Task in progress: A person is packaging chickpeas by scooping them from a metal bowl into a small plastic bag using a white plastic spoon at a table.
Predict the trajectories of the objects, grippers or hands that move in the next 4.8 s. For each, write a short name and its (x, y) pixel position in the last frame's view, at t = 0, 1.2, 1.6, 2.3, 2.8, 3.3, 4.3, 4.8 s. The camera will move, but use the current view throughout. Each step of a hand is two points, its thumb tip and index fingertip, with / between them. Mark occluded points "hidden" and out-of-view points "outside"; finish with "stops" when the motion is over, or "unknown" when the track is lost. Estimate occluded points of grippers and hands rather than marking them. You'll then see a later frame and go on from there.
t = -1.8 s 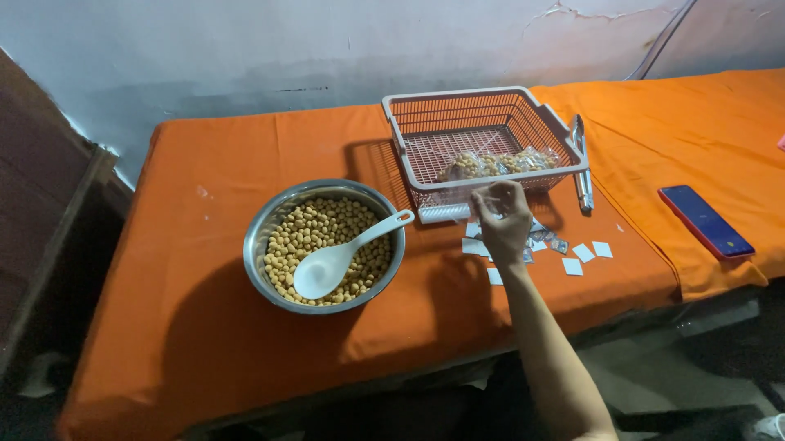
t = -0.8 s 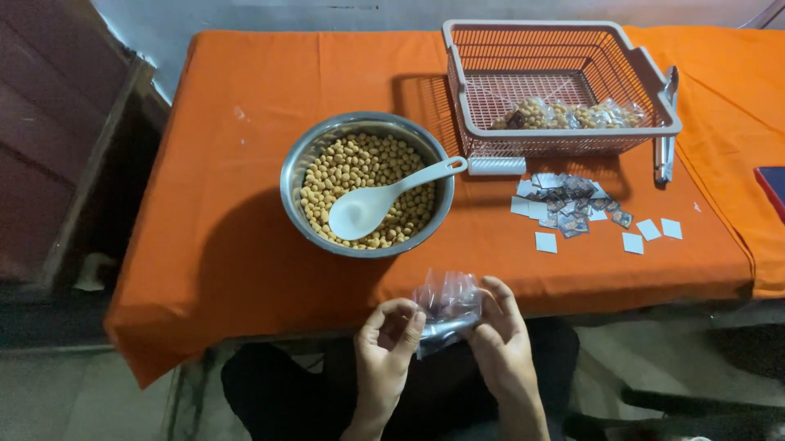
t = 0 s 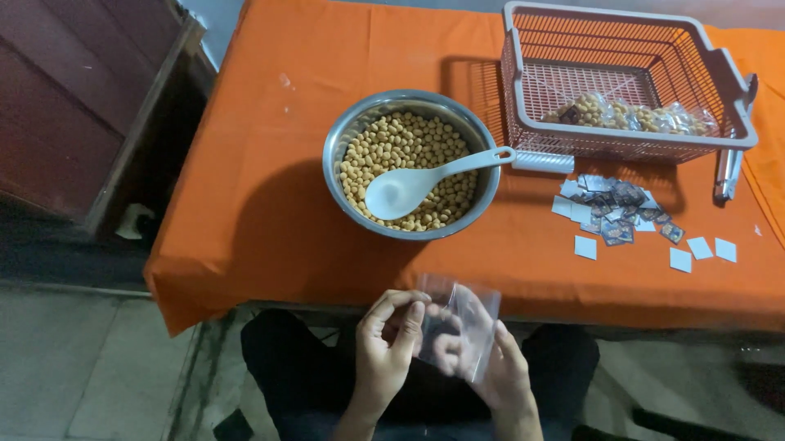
small clear plastic bag: (456, 326) (430, 305) (417, 336) (432, 339) (412, 314) (410, 303) (413, 311) (411, 310)
left hand: (420, 305)/(429, 302) (413, 337)/(394, 314) (411, 347)/(413, 338) (417, 350)/(406, 340) (407, 343)/(414, 347) (416, 346)/(399, 321) (403, 346)/(397, 334) (395, 345)/(398, 345)
right hand: (494, 321)/(452, 289) (495, 319)/(494, 324) (450, 379)/(457, 372) (444, 381)/(443, 346) (454, 343)/(450, 333) (440, 348)/(446, 348) (437, 343)/(456, 352) (442, 338)/(452, 338)

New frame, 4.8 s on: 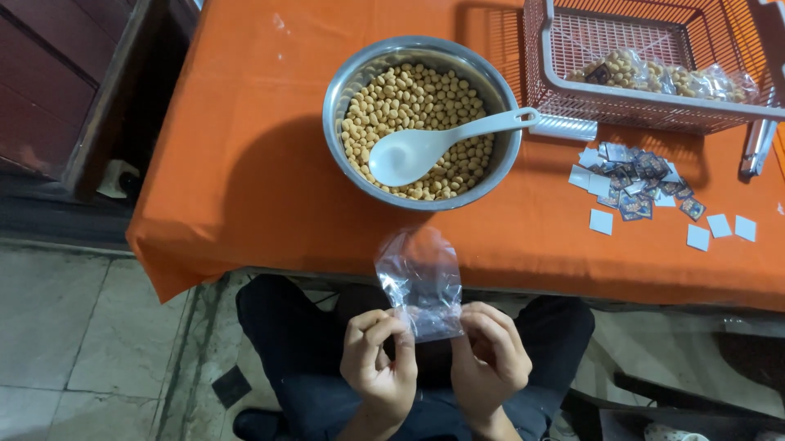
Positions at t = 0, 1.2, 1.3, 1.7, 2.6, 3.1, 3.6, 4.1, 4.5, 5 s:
small clear plastic bag: (420, 285) (427, 297) (429, 302) (429, 308) (429, 309) (425, 313) stops
left hand: (402, 321)/(405, 322) (399, 324)/(405, 302) (405, 326)/(410, 307) (408, 323)/(412, 307) (404, 313)/(395, 299) (416, 319)/(402, 307) (411, 311)/(394, 306) (393, 314)/(397, 307) (393, 316)/(403, 311) (391, 319)/(394, 295)
right hand: (452, 315)/(463, 316) (451, 322)/(459, 296) (442, 323)/(457, 309) (462, 325)/(455, 297) (450, 317)/(453, 301) (453, 318)/(468, 316) (436, 313)/(453, 308) (451, 310)/(465, 312) (455, 308)/(464, 317) (456, 316)/(466, 290)

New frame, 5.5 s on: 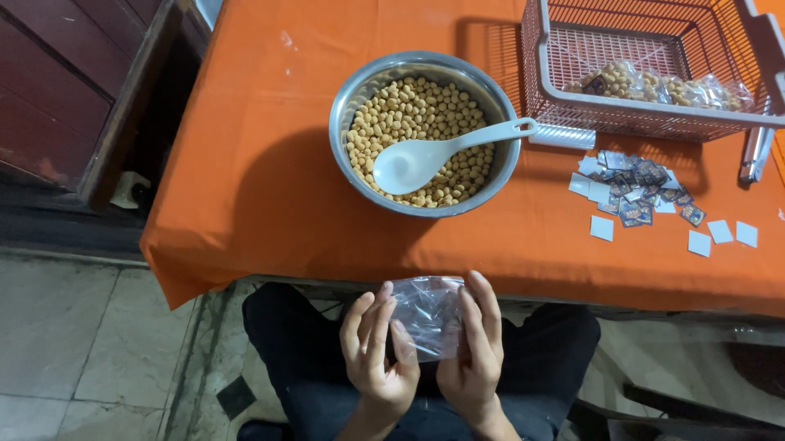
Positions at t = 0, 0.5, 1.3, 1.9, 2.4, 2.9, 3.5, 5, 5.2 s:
small clear plastic bag: (426, 317) (411, 308) (430, 311) (405, 281) (302, 224) (297, 234) (328, 168) (397, 114) (395, 109)
white plastic spoon: (442, 152) (442, 152) (442, 152) (442, 152) (445, 138) (437, 126) (471, 128) (470, 78) (478, 120)
left hand: (393, 326)/(389, 301) (397, 330)/(405, 321) (442, 304)/(434, 263) (419, 268)/(403, 242) (344, 226)/(301, 184) (338, 236)/(292, 193) (373, 179)/(328, 118) (422, 128)/(396, 88) (418, 124)/(393, 83)
right hand: (456, 321)/(461, 290) (446, 307)/(457, 305) (444, 309)/(453, 299) (448, 260)/(442, 242) (466, 139)/(452, 124) (455, 130)/(449, 116) (486, 147)/(484, 129) (497, 107)/(489, 78) (489, 141)/(487, 122)

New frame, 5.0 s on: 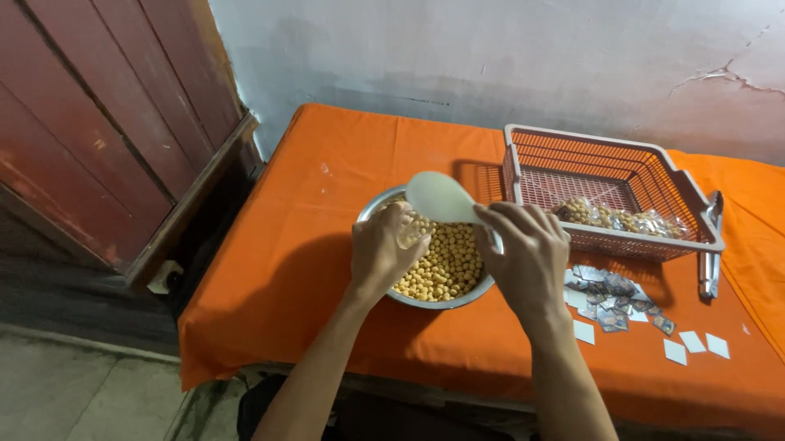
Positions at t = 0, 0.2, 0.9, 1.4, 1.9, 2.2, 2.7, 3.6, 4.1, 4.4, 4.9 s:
white plastic spoon: (464, 208) (472, 236) (465, 253) (471, 250) (454, 220) (454, 263) (471, 247) (473, 216) (455, 266) (467, 245) (455, 241)
right hand: (484, 228)/(477, 209) (481, 252)/(479, 238) (473, 265)/(474, 252) (478, 263)/(482, 246) (477, 238)/(469, 216) (466, 266)/(463, 256) (479, 260)/(483, 246) (481, 235)/(486, 218) (468, 273)/(463, 263) (472, 260)/(475, 245) (459, 255)/(464, 246)

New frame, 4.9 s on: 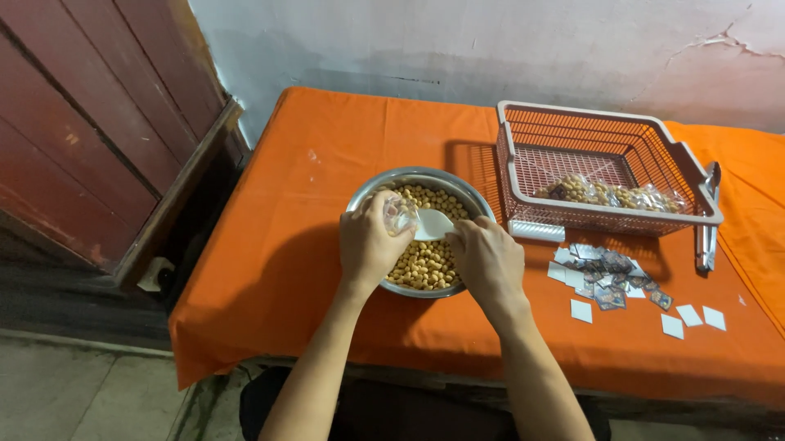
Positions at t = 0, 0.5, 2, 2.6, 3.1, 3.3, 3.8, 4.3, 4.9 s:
white plastic spoon: (448, 228) (479, 214) (475, 208) (454, 248) (467, 235) (470, 234) (451, 208) (452, 236) (471, 219)
right hand: (453, 241)/(457, 232) (483, 227)/(490, 212) (478, 225)/(485, 206) (467, 251)/(465, 256) (470, 252)/(478, 237) (472, 247)/(483, 233) (461, 225)/(465, 207) (461, 241)/(460, 244) (473, 235)/(484, 219)

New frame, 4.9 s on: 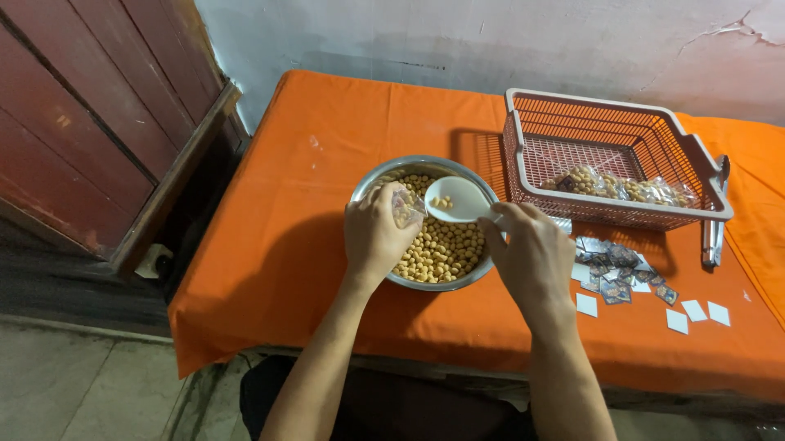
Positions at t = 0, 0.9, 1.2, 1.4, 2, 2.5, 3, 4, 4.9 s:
white plastic spoon: (480, 209) (448, 223) (471, 225) (480, 218) (489, 202) (466, 235) (474, 220) (451, 221) (472, 187)
right hand: (482, 226)/(493, 209) (455, 234)/(460, 231) (471, 238)/(480, 226) (480, 233)/(492, 219) (491, 218)/(503, 203) (478, 244)/(479, 239) (476, 233)/(485, 218) (461, 229)/(464, 227) (477, 212)/(487, 197)

